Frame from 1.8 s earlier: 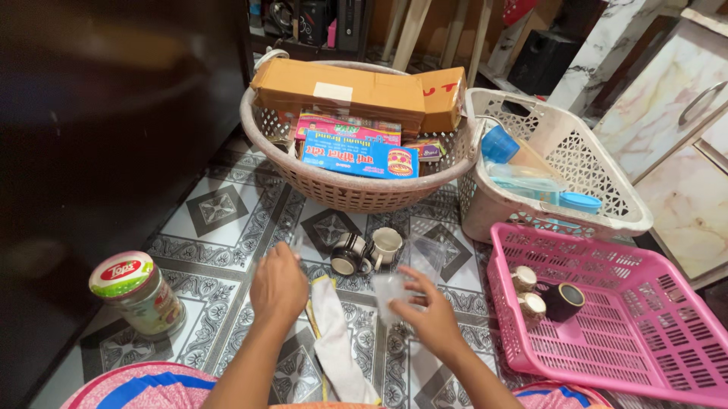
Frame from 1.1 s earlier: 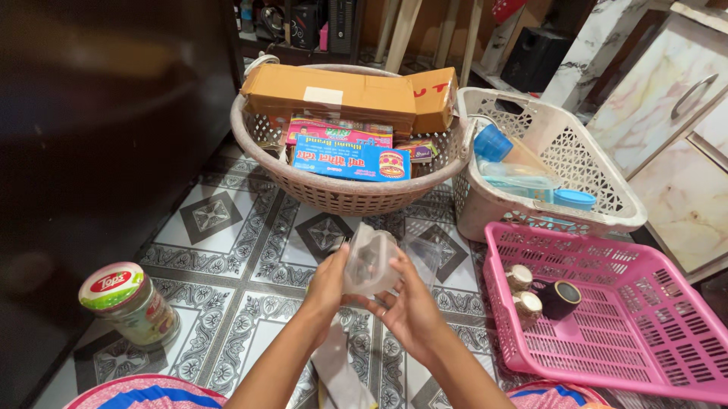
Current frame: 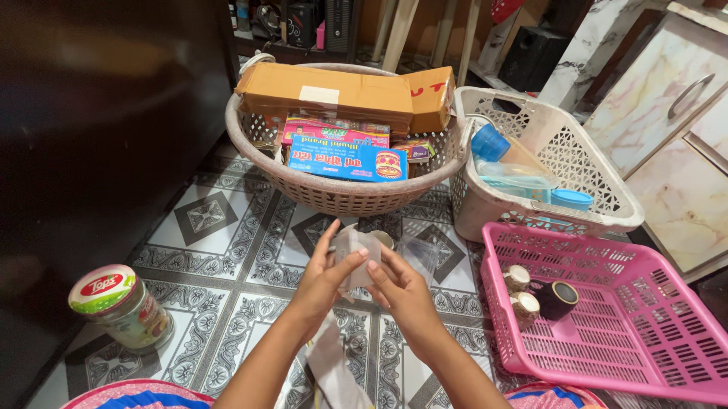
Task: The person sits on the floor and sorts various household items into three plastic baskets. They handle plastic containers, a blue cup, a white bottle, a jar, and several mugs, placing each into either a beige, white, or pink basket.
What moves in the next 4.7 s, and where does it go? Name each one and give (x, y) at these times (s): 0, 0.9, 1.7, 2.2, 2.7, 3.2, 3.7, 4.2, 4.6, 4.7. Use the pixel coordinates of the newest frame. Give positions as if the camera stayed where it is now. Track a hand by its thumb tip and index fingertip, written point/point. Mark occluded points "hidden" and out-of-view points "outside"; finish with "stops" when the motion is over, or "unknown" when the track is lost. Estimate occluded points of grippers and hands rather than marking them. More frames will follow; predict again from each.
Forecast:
small clear square container: (362, 261) (384, 271) (358, 258) (391, 276) (375, 267) (378, 259) (372, 257) (400, 246) (433, 244) (435, 242)
square plastic lid with sticker: (345, 257) (380, 255) (350, 251) (383, 270) (365, 265) (374, 256) (370, 251) (390, 236) (430, 236) (431, 233)
left hand: (361, 254)/(336, 225) (393, 281)/(353, 219) (365, 289)/(341, 230) (390, 330)/(372, 230) (376, 298)/(357, 231) (385, 299)/(365, 229) (387, 290)/(359, 221) (394, 277)/(371, 233) (444, 278)/(433, 199) (444, 275)/(441, 201)
right hand: (375, 265)/(372, 246) (407, 250)/(385, 257) (393, 251)/(360, 258) (413, 244)/(363, 270) (399, 253)/(366, 259) (404, 247)/(370, 259) (396, 252)/(385, 246) (439, 235)/(419, 228) (489, 222)/(430, 221) (492, 223)/(432, 221)

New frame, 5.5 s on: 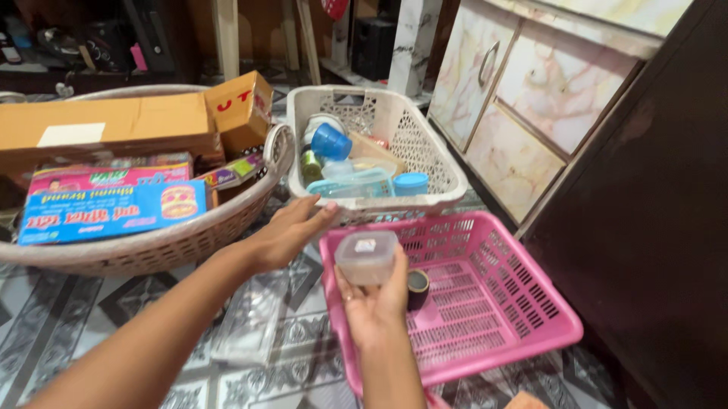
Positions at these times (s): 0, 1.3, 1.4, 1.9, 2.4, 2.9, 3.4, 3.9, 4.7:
small clear square container: (366, 264) (320, 169) stops
square plastic lid with sticker: (366, 247) (317, 166) stops
left hand: (332, 210)/(313, 194) (313, 238)/(325, 191) (315, 236)/(326, 190) (283, 259)/(305, 213) (172, 329)/(199, 295) (124, 360)/(127, 323) (143, 374)/(149, 326) outside outside
right hand: (398, 247)/(374, 242) (386, 201)/(389, 188) (371, 212)/(381, 193) (364, 234)/(381, 190) (281, 259)/(290, 236) (251, 323)/(235, 314) (217, 375)/(212, 347) (232, 351)/(227, 325) (246, 347)/(234, 323)

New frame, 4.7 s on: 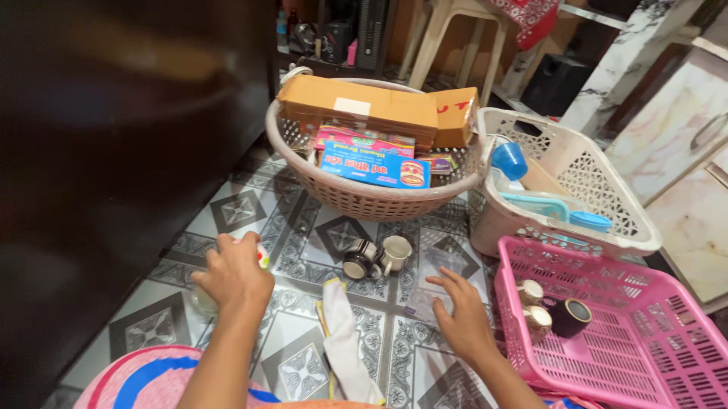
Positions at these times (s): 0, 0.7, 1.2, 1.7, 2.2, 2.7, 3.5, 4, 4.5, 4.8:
glass jar with red and green lid: (231, 273) (405, 283) (558, 253) (648, 331) (631, 301) (606, 299) (617, 298) stops
left hand: (263, 274)/(257, 241) (440, 274)/(408, 238) (480, 271)/(448, 212) (545, 317)/(554, 293) (562, 331)/(561, 299) (558, 334)/(556, 298) (435, 289)/(456, 271) (356, 281)/(361, 249) (363, 287)/(367, 250) (366, 288)/(368, 253)
right hand: (437, 301)/(431, 279) (391, 314)/(403, 283) (543, 276)/(555, 249) (624, 335)/(655, 322) (601, 315)/(637, 310) (585, 317)/(614, 310) (512, 274)/(547, 248) (432, 302)/(449, 272) (449, 322)/(467, 288) (447, 323)/(455, 285)

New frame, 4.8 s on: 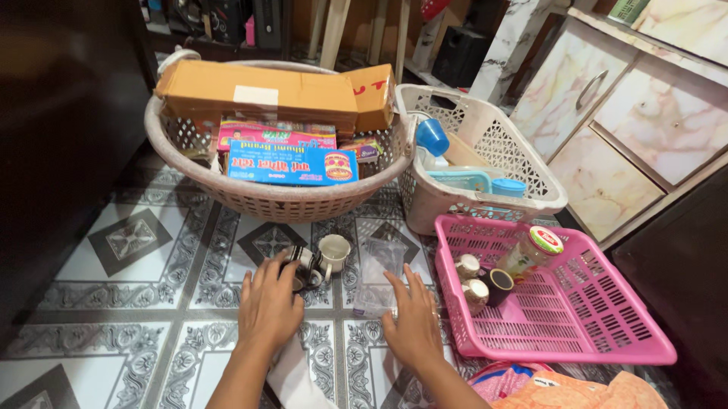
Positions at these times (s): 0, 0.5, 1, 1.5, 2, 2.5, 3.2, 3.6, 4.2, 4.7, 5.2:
clear rectangular plastic box: (379, 276) (379, 276) (379, 276) (379, 276) (391, 277) (409, 263) (379, 247) (392, 246) (413, 252) (396, 257) (395, 261)
black mug with white stripes: (301, 267) (291, 277) (276, 272) (279, 263) (302, 269) hidden hidden (283, 267) stops
left hand: (298, 298)/(294, 260) (279, 302)/(282, 291) (283, 302)/(252, 285) (293, 276)/(262, 247) (302, 287)/(311, 262) (328, 272)/(333, 247) (362, 260)/(363, 222) (371, 262)/(371, 233) (374, 271)/(379, 247) (364, 277)/(367, 255) (364, 294)/(367, 267)
right hand: (389, 315)/(391, 274) (388, 328)/(388, 297) (377, 319)/(390, 303) (365, 311)/(383, 280) (369, 325)/(388, 287) (405, 279)/(435, 259) (431, 250)/(452, 217) (431, 249)/(446, 235) (414, 255)/(416, 248) (403, 257)/(408, 254) (399, 263)/(403, 250)

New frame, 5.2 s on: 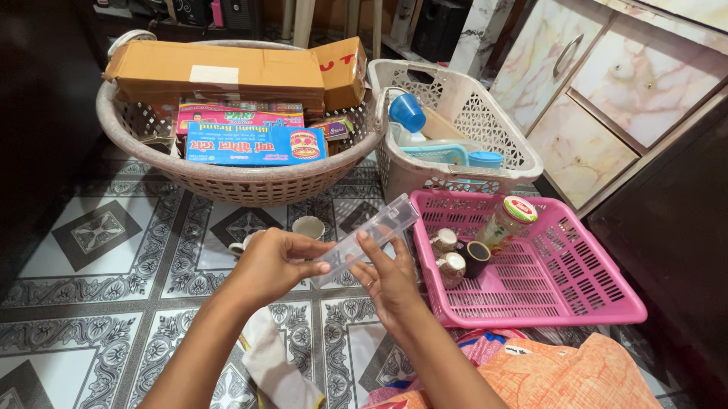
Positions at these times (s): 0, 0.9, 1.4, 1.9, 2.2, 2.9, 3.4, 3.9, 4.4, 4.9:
clear rectangular plastic box: (364, 239) (351, 244) (355, 243) (363, 236) (381, 229) (376, 232) (391, 227) (423, 213) (550, 164) (516, 120)
left hand: (330, 273)/(334, 245) (322, 237)/(341, 216) (341, 245)/(341, 227) (346, 237)/(344, 218) (345, 248)/(338, 210) (322, 246)/(308, 214) (355, 228)/(342, 205) (384, 181)/(381, 182) (413, 181)/(416, 142) (401, 199)/(415, 157)
right hand: (365, 239)/(373, 227) (330, 253)/(368, 233) (326, 266)/(370, 228) (325, 260)/(370, 227) (393, 218)/(425, 237) (425, 214)/(418, 205) (434, 214)/(436, 194) (482, 196)/(475, 198) (580, 160)/(575, 171) (508, 165)/(505, 162)

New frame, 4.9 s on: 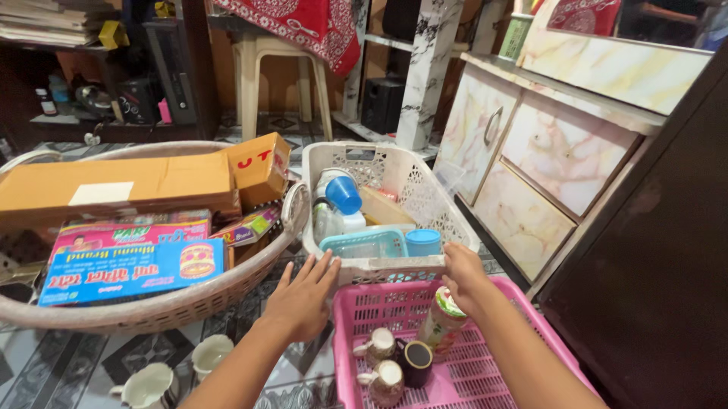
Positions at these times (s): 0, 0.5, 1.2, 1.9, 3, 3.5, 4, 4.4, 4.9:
clear rectangular plastic box: (448, 199) (426, 196) stops
cream mug with dark stripes: (213, 357) (213, 357) (213, 357) (223, 374) (263, 375) (390, 330) (414, 402) outside (399, 406)
left hand: (322, 309)/(335, 258) (260, 352)/(285, 305) outside/(208, 362) (227, 398)/(221, 394) (228, 382)/(241, 379) (224, 391)/(228, 367) outside/(258, 389) outside/(243, 389) outside/(192, 394)
right hand: (446, 247)/(446, 242) (388, 272)/(388, 261) (296, 391)/(285, 373) (297, 388)/(291, 368) (291, 371)/(274, 380) (368, 350)/(386, 323) outside/(420, 381) outside/(409, 391) outside/(405, 388)

